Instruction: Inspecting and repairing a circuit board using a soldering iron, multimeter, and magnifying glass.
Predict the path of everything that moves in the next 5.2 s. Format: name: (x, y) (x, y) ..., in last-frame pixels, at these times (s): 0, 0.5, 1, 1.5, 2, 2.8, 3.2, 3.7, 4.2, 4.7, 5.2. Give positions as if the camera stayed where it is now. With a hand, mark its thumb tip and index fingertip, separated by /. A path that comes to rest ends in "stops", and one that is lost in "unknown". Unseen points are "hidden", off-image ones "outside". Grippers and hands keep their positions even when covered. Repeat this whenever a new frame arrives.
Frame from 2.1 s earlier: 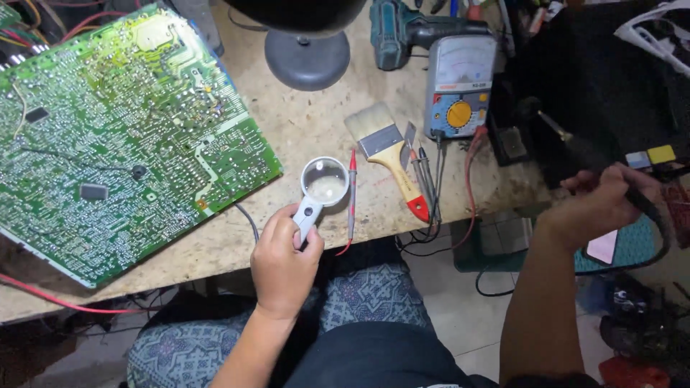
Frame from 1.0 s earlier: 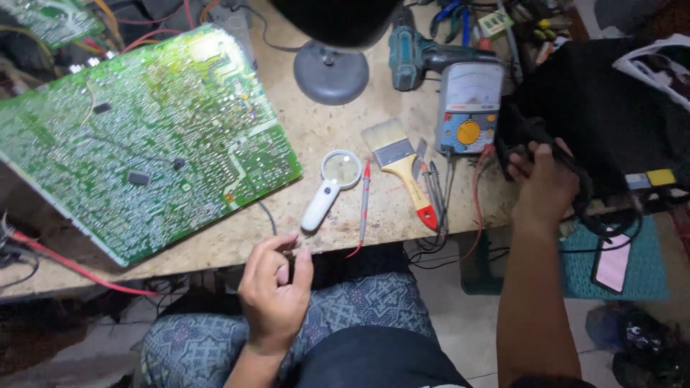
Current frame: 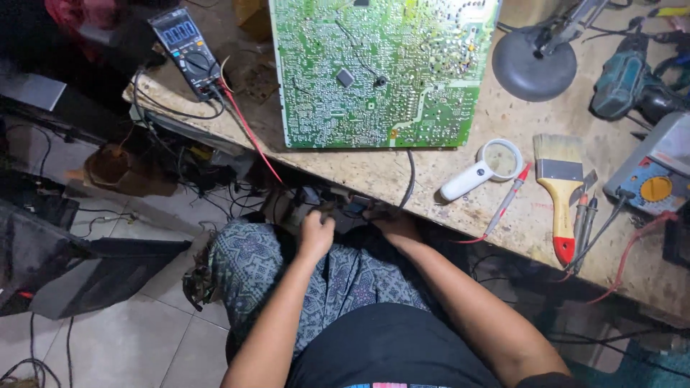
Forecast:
left hand: (329, 219)/(329, 220) (351, 220)/(351, 219) (352, 224)/(352, 222) (346, 230)/(340, 237) (353, 227)/(360, 226) (357, 231)/(358, 241) (358, 232)/(358, 242) (355, 231)/(355, 242) stops

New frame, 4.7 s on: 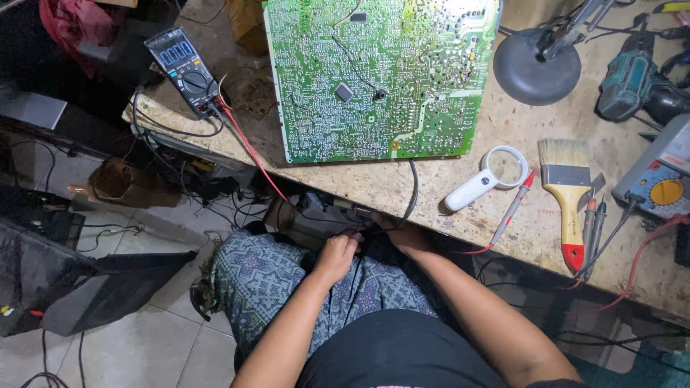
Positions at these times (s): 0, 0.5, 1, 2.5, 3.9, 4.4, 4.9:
white handheld magnifying glass: (489, 178) (489, 178) (489, 178) (489, 178) (489, 178) (479, 181) (466, 175)
left hand: (356, 236)/(359, 246) (358, 240)/(359, 245) (361, 238)/(364, 248) (358, 236)/(361, 250) (260, 238)/(252, 236) (248, 247)/(242, 254) (249, 244)/(243, 242)
right hand: (376, 215)/(373, 218) (371, 217)/(371, 222) (377, 220)/(376, 223) (368, 221)/(371, 226) (436, 208)/(426, 185) (478, 206)/(461, 187) (524, 188)/(495, 167)

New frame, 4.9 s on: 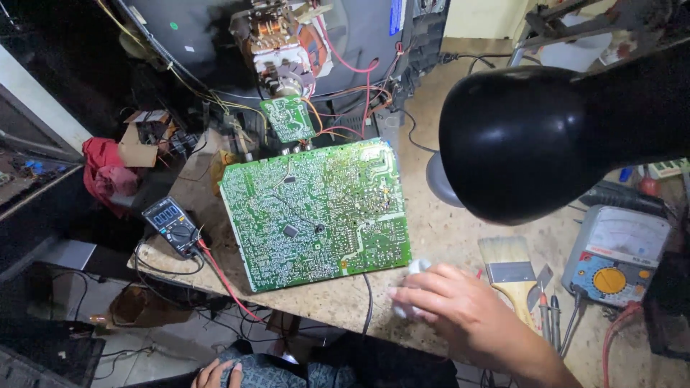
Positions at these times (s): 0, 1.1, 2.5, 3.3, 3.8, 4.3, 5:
white handheld magnifying glass: (415, 282) (404, 248) (400, 228) (400, 238) (407, 241) (418, 241) (418, 243)
left hand: (238, 365)/(233, 363) (146, 273)/(140, 278) (147, 249)/(139, 265) stops
right hand: (420, 317)/(394, 299) (402, 280)/(391, 279) (403, 232)/(392, 224) (403, 236)/(394, 233) (411, 239)/(402, 231) (418, 240)/(410, 231) (419, 241)/(410, 231)

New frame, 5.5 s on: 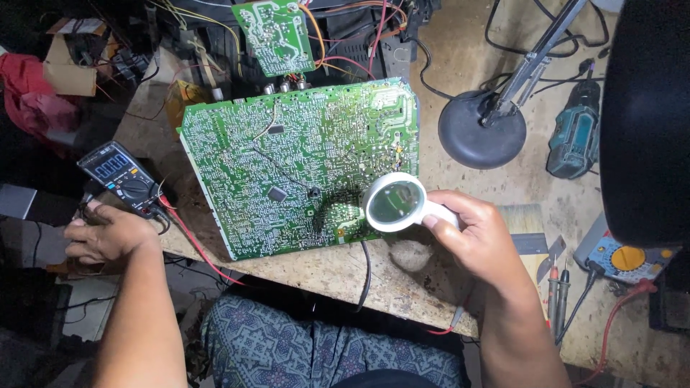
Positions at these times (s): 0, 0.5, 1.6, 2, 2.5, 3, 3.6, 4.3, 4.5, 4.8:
white handheld magnifying glass: (411, 207) (386, 225) (399, 235) (397, 237) (395, 240) (384, 248) (379, 261) stops
right hand: (426, 220)/(416, 203) (403, 235)/(393, 220) (417, 241)/(407, 231) (414, 245)/(403, 234) (411, 247)/(401, 239) (400, 253)/(390, 249) (396, 264)/(389, 264) stops

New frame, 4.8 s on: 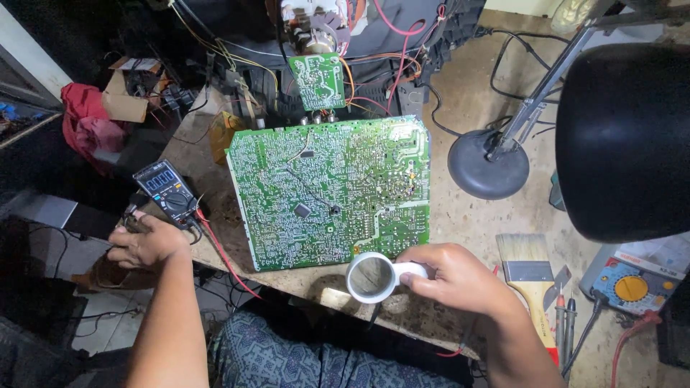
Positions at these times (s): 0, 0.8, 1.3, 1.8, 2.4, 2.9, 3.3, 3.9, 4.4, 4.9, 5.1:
white handheld magnifying glass: (386, 277) (413, 212) (418, 215) (428, 205) (436, 200) (441, 196) (433, 198) (382, 234) (294, 342) (296, 302) (309, 291)
right hand: (404, 279)/(397, 277) (415, 234)/(424, 217) (417, 237)/(428, 216) (424, 229)/(436, 211) (430, 225)/(441, 207) (434, 223)/(444, 204) (428, 227)/(437, 207) (382, 265)/(381, 233) (319, 351)/(307, 334) (314, 313)/(310, 316) (321, 307)/(301, 302)

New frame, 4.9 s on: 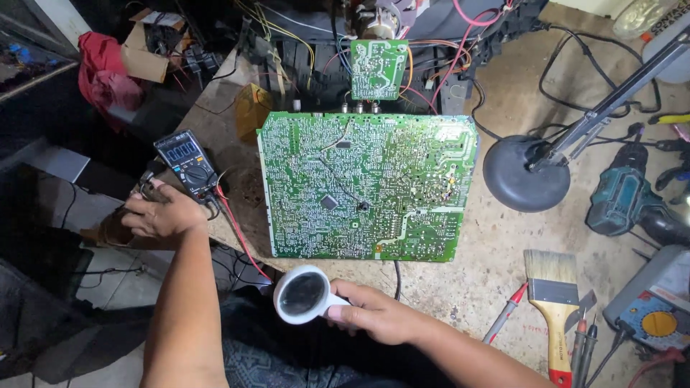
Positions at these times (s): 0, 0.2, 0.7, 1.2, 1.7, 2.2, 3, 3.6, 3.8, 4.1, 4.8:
white handheld magnifying glass: (314, 299) (328, 290) (376, 231) (389, 228) (397, 227) (384, 234) (374, 237) (354, 247) (365, 239) (401, 215) (429, 195)
right hand: (332, 313)/(325, 314) (341, 309)/(319, 299) (369, 264)/(356, 238) (369, 264)/(361, 234) (372, 262)/(366, 232) (362, 272)/(355, 251) (354, 279)/(349, 253) (346, 291)/(340, 262) (351, 280)/(346, 253) (378, 253)/(375, 222) (420, 231)/(408, 223)

